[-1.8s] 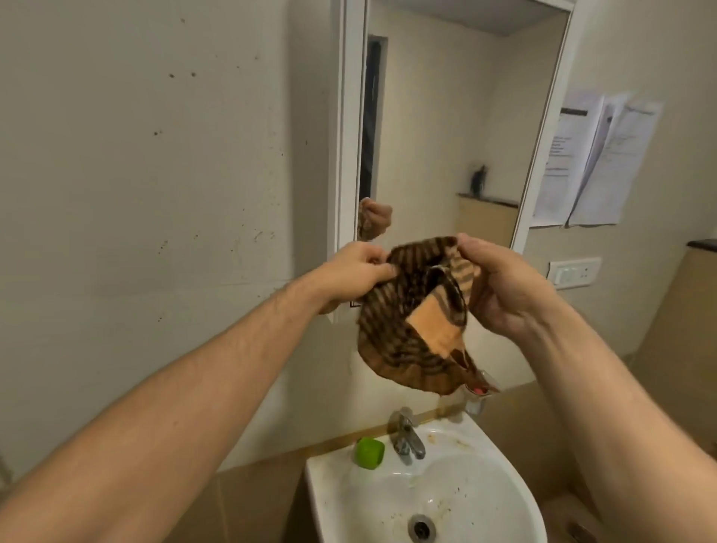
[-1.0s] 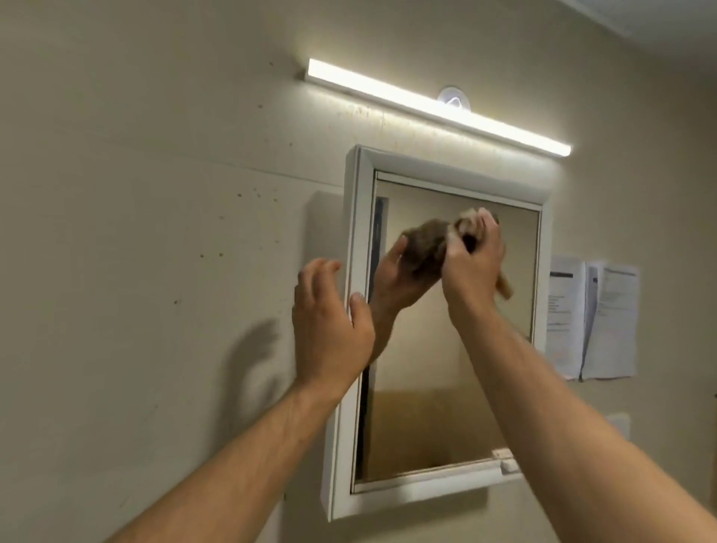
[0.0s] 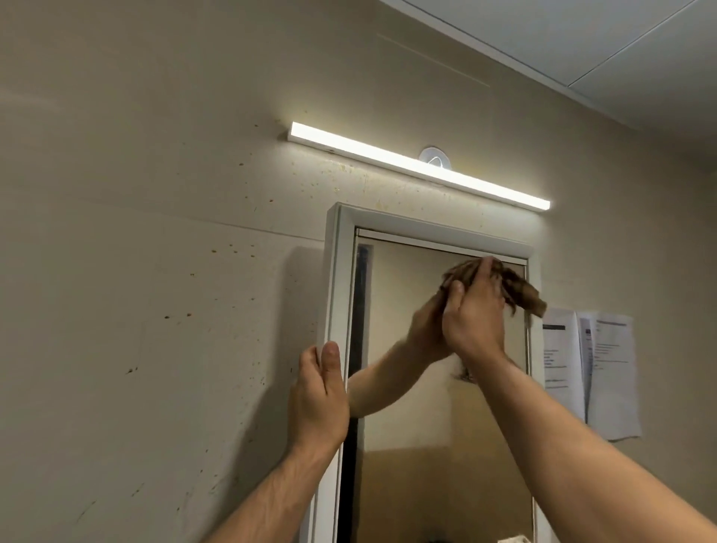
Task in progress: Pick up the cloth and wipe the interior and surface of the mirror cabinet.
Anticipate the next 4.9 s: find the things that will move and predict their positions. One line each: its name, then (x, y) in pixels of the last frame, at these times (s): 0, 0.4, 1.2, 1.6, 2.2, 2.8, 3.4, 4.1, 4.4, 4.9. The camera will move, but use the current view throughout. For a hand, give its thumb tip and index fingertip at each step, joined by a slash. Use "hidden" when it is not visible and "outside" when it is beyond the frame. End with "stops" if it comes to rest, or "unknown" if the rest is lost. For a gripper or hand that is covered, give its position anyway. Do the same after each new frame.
brown checked cloth: (502, 280) (435, 253) (444, 302) (517, 339) (506, 416) (525, 408) (401, 430) (461, 378) (374, 430) (380, 532)
left hand: (331, 347)/(340, 358) (330, 347)/(332, 352) (328, 347)/(330, 355) (327, 346)/(329, 354) (327, 347)/(328, 354) (323, 349)/(325, 348) (326, 348)/(329, 354) (327, 346)/(329, 349) (324, 355)/(329, 354) (325, 375)/(336, 383)
right hand: (460, 281)/(492, 253) (420, 273)/(422, 248) (410, 335)/(426, 291) (512, 350)/(534, 336) (491, 435)/(515, 406) (522, 427)/(542, 399) (364, 479)/(371, 421) (437, 389)/(467, 358) (353, 480)/(352, 415) outside/(358, 515)

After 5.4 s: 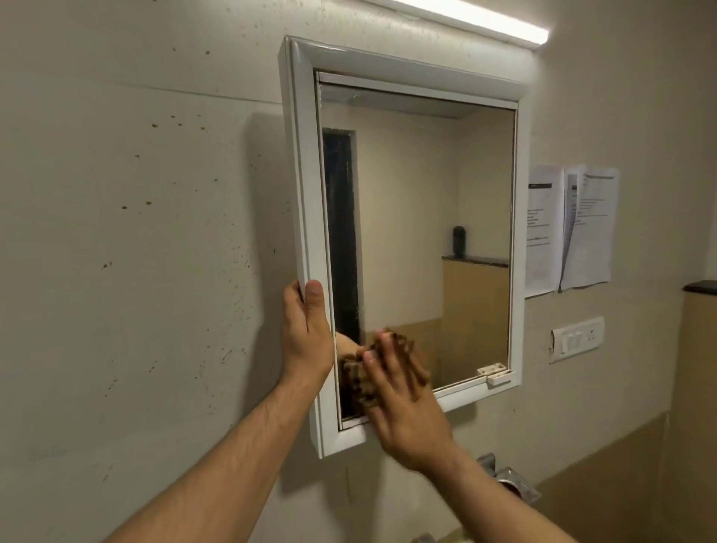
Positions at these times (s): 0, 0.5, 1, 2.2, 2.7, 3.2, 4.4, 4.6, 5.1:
brown checked cloth: (381, 364) (404, 397) (398, 259) (523, 345) (490, 361) (338, 441) (437, 112) (430, 134) (451, 158)
left hand: (310, 285)/(316, 285) (309, 298)/(314, 301) (309, 300)/(316, 309) (306, 305)/(310, 307) (307, 305)/(315, 314) (310, 303)/(315, 311) (315, 224)/(299, 213) (316, 145)/(278, 119) (326, 138)/(275, 110)
right hand: (372, 393)/(375, 343) (384, 427)/(400, 375) (385, 273)/(395, 246) (520, 372)/(509, 353) (484, 390)/(473, 366) (353, 456)/(340, 432) (410, 123)/(428, 80) (381, 139)/(415, 95) (413, 172)/(438, 127)

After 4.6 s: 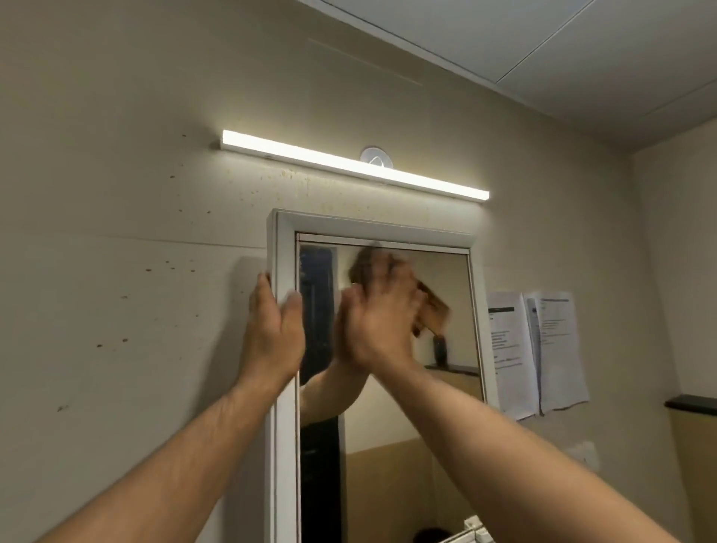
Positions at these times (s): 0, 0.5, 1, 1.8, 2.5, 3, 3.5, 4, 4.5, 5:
brown checked cloth: (394, 280) (414, 299) (390, 280) (328, 299) (456, 280) (374, 267) (325, 409) (454, 469) outside outside
left hand: (292, 290)/(261, 266) (301, 286)/(259, 260) (298, 289)/(257, 262) (273, 290)/(259, 264) (285, 314)/(254, 286) (278, 313)/(256, 290) (276, 322)/(257, 303) (285, 410)/(255, 384) (284, 444)/(258, 415) (294, 476)/(272, 447)
right hand: (351, 284)/(380, 248) (381, 310)/(401, 273) (366, 305)/(370, 262) (320, 338)/(307, 294) (433, 277)/(462, 261) (357, 294)/(359, 251) (302, 453)/(303, 395) (418, 463)/(457, 445) outside/(429, 524) outside

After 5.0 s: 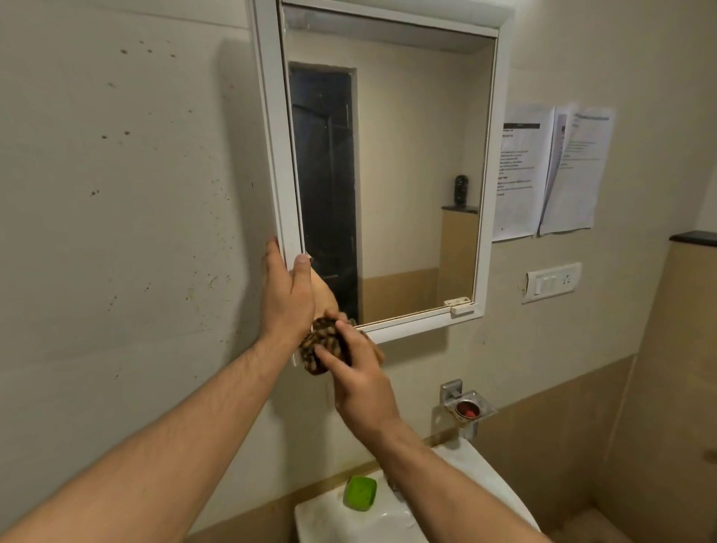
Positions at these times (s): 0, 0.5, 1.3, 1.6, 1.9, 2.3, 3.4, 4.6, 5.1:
brown checked cloth: (327, 341) (429, 307) (332, 511) (351, 518) outside outside outside outside outside
left hand: (299, 251)/(280, 233) (281, 280)/(262, 260) (294, 451)/(273, 419) (314, 521)/(300, 492) outside outside outside outside outside
right hand: (320, 364)/(319, 331) (417, 316)/(424, 317) outside/(339, 482) outside/(361, 511) outside outside outside outside outside

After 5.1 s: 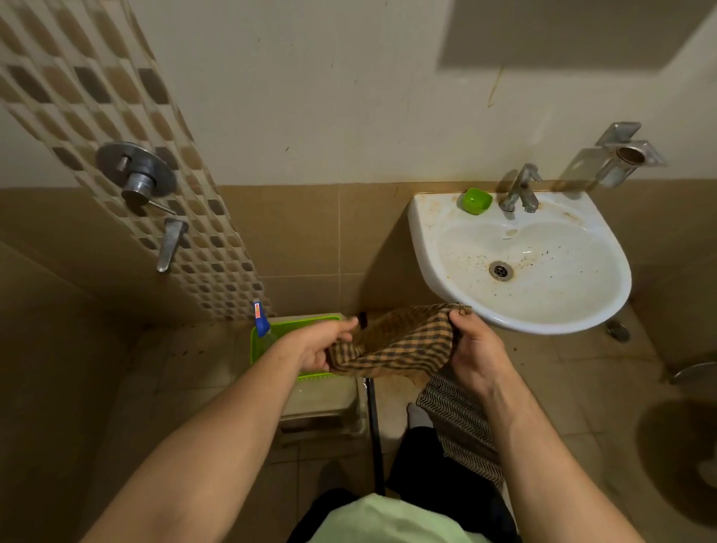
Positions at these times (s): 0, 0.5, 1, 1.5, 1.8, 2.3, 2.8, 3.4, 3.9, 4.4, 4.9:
brown checked cloth: (401, 341) (411, 370) (442, 329) (419, 351) (415, 352) (402, 346) (385, 367) (375, 358) (372, 329) (369, 340) (362, 350)
left hand: (359, 322)/(358, 343) (366, 361)/(372, 383) (389, 348)/(392, 359) (335, 316)/(336, 321) (324, 332)/(327, 308) (306, 309)/(306, 304) (312, 349)/(310, 355) (292, 335)/(288, 315) (259, 291)/(264, 294) (306, 293)/(307, 294) (348, 340)/(352, 326)
right hand: (445, 318)/(441, 312) (454, 319)/(455, 313) (482, 294)/(463, 291) (507, 341)/(494, 345) (500, 338)/(489, 342) (489, 333)/(478, 336) (481, 334)/(476, 335) (477, 347)/(467, 333) (479, 319)/(473, 329) (421, 303)/(420, 313) (386, 343)/(382, 320)

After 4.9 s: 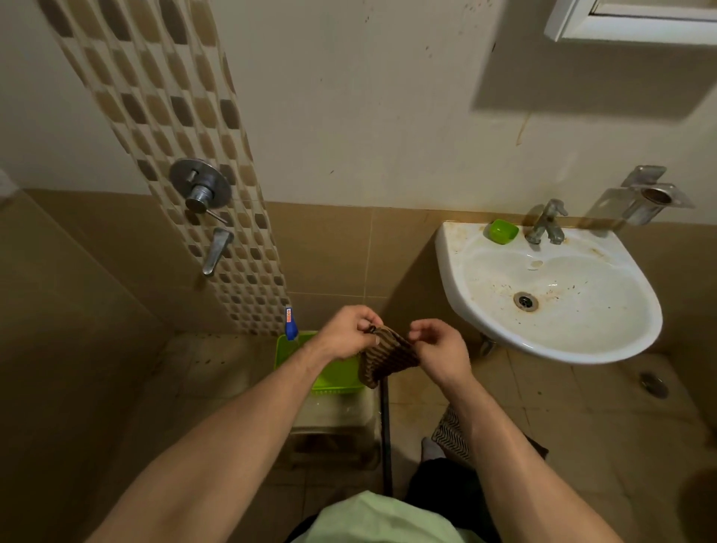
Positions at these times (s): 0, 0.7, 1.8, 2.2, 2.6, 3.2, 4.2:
brown checked cloth: (388, 354) (388, 290) (373, 293) (362, 311) (357, 355) (348, 370) (342, 352)
left hand: (375, 343)/(380, 330) (356, 260)/(360, 242) (320, 270)/(327, 257) (326, 302)/(333, 298) (317, 347)/(335, 351) (320, 372)/(322, 365) (337, 371)/(332, 370)
right hand: (411, 349)/(408, 328) (424, 267)/(421, 265) (413, 282)/(406, 275) (400, 301)/(392, 297) (392, 334)/(379, 344) (365, 354)/(368, 358) (355, 338)/(344, 333)

